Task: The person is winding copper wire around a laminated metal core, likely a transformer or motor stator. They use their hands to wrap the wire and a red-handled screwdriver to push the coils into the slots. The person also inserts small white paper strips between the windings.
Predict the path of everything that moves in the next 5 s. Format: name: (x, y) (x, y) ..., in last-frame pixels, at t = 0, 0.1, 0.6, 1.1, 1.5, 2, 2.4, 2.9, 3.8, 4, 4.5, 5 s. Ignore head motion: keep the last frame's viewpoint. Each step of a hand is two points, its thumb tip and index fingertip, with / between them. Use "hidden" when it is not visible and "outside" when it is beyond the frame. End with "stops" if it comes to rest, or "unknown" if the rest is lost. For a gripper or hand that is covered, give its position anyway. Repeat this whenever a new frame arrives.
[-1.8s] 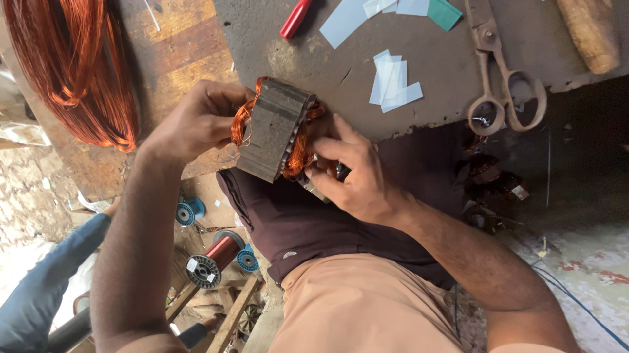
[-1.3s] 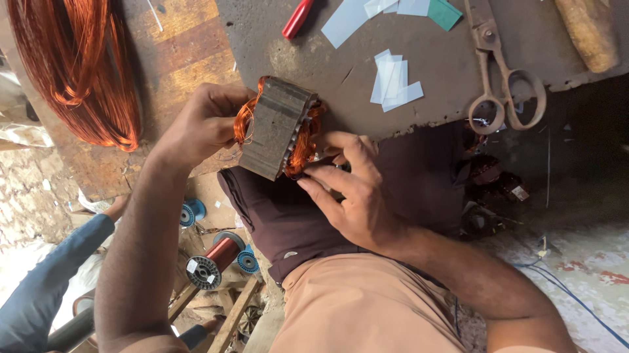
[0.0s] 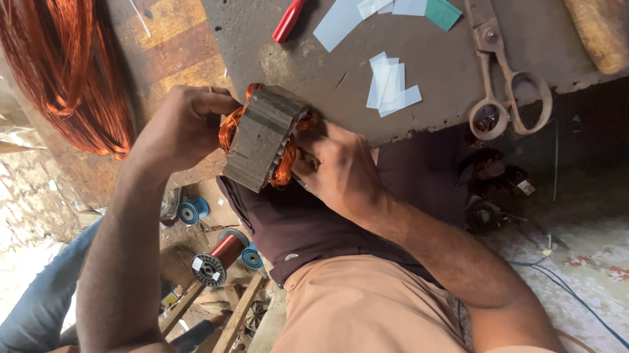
laminated stator with copper coils: (265, 137) (264, 138) (264, 134) (259, 133) (258, 134) (260, 133) (257, 132) (258, 130) (264, 127) (263, 128) (270, 127) (272, 122)
left hand: (244, 130)/(250, 116) (242, 128)/(250, 120) (238, 122)/(247, 102) (251, 113)/(250, 103) (251, 115)/(254, 102) (252, 116)/(258, 104) (252, 113)/(257, 103) (255, 113)/(258, 99) (252, 116)/(258, 103) (257, 110)/(258, 102) (259, 117)/(260, 96) (263, 115)/(265, 95)
right hand: (293, 163)/(296, 145) (295, 162)/(301, 151) (298, 151)/(303, 146) (295, 155)/(299, 147) (302, 165)/(292, 152) (303, 170)/(296, 158) (297, 172)/(292, 161) (300, 170)/(290, 157) (302, 164)/(296, 155) (303, 171)/(295, 159) (301, 175)/(301, 161) (315, 155)/(312, 147)

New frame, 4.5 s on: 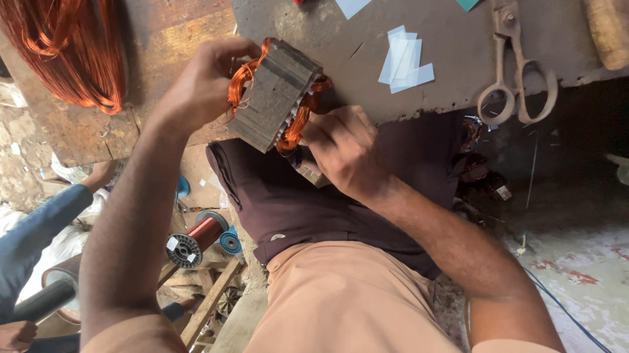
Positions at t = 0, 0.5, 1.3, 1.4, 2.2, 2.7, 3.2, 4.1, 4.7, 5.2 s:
small white paper strip: (413, 78) (413, 78) (413, 78) (413, 78) (413, 78) (413, 78) (381, 136) (343, 229) (316, 116) (316, 116)
left hand: (267, 83)/(269, 61) (271, 81)/(274, 60) (274, 81)/(280, 55) (273, 79)/(281, 51) (272, 82)/(282, 52) (262, 79)/(271, 53) (284, 183)/(277, 169) (332, 232)/(322, 216) (185, 125)/(183, 130) (194, 116)/(194, 120)
right hand: (306, 147)/(308, 132) (324, 126)/(323, 116) (308, 134)/(320, 128) (304, 139)/(312, 129) (305, 131)/(307, 123) (411, 107)/(415, 85) (387, 141)/(394, 133) (349, 227)/(352, 216) (323, 125)/(328, 118) (321, 126)/(326, 121)

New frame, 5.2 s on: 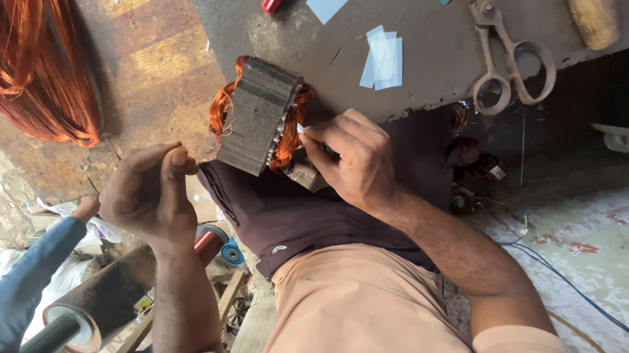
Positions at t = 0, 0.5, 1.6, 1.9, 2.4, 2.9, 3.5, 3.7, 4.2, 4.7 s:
small white paper strip: (301, 128) (300, 130) (297, 149) (296, 148) (301, 128) (300, 129) (296, 129) hidden hidden hidden
left hand: (176, 147)/(176, 151) (171, 128)/(172, 131) (247, 96)/(256, 60) (249, 94)/(251, 66) (252, 102)/(257, 61) (248, 96)/(258, 56) (248, 102)/(255, 62) (240, 109)/(244, 74) (248, 101)/(256, 72) (247, 95)/(248, 69)
right hand: (307, 139)/(312, 134) (308, 139)/(311, 134) (303, 151)/(304, 142) (304, 148)/(303, 137) (309, 138)/(314, 133) (307, 139)/(312, 136) (301, 136)/(308, 133) (301, 135)/(309, 133) (294, 131)/(299, 130) (290, 130)/(302, 132)

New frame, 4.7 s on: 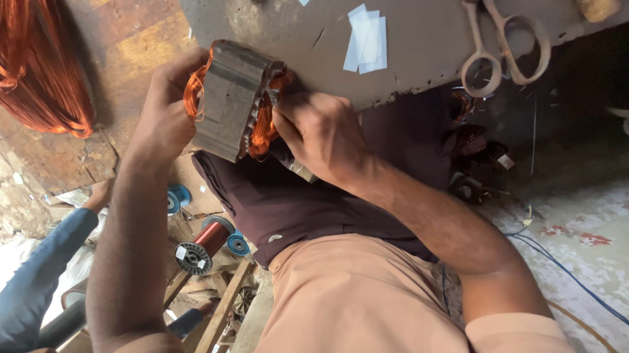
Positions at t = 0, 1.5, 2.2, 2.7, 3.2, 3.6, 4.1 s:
laminated stator with copper coils: (235, 101) (246, 95) (243, 96) (235, 96) (238, 98) (245, 93) (247, 90)
left hand: (233, 82)/(234, 57) (236, 86)/(246, 53) (226, 87)/(237, 52) (223, 90)/(220, 52) (231, 89)/(238, 58) (221, 67)/(220, 51) (271, 93)/(246, 49)
right hand: (276, 117)/(288, 118) (290, 108)/(277, 110) (310, 133)/(275, 108) (309, 137)/(274, 107) (302, 134)/(272, 110) (304, 125)/(296, 115) (278, 144)/(266, 134)

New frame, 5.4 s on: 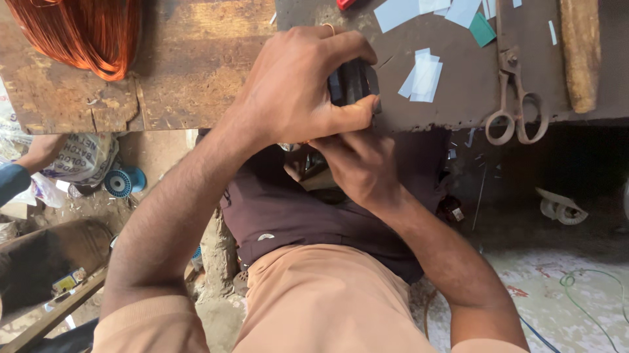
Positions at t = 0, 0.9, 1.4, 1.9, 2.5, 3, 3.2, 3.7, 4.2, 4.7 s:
laminated stator with copper coils: (336, 83) (316, 94) (286, 85) (310, 70) (310, 74) (316, 71) (316, 72) (320, 71) stops
left hand: (368, 108)/(361, 59) (348, 135)/(371, 60) (315, 115)/(303, 47) (345, 94)/(342, 38) (352, 97)/(344, 41) (357, 94)/(347, 38) (356, 95)/(348, 40) (362, 94)/(349, 36) (363, 91)/(352, 36) (364, 91)/(354, 37)
right hand: (318, 142)/(311, 131) (384, 123)/(387, 104) (327, 155)/(327, 146) (303, 131)/(312, 115) (327, 132)/(315, 122) (297, 129)/(311, 112) (302, 128)/(307, 112) (299, 135)/(303, 121) (298, 142)/(305, 134) (287, 129)/(294, 117)

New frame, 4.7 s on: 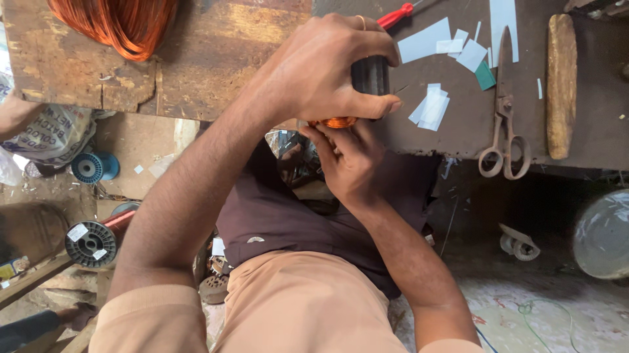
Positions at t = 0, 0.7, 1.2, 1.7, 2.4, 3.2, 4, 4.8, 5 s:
laminated stator with copper coils: (352, 78) (352, 78) (353, 77) (353, 78) (353, 77) (339, 82) (345, 100) (361, 96) (356, 96)
left hand: (388, 105)/(385, 56) (389, 104)/(386, 54) (390, 103)/(384, 53) (388, 103)/(384, 55) (389, 105)/(385, 52) (378, 107)/outside (332, 137)/(320, 94) (312, 74)/(344, 9) (279, 66)/(286, 29)
right hand: (305, 129)/(315, 119) (314, 129)/(334, 114) (323, 129)/(333, 118) (335, 132)/(338, 118) (345, 133)/(341, 120) (354, 149)/(349, 126) (350, 139)/(366, 115) (460, 87)/(437, 34) (439, 109)/(439, 68)

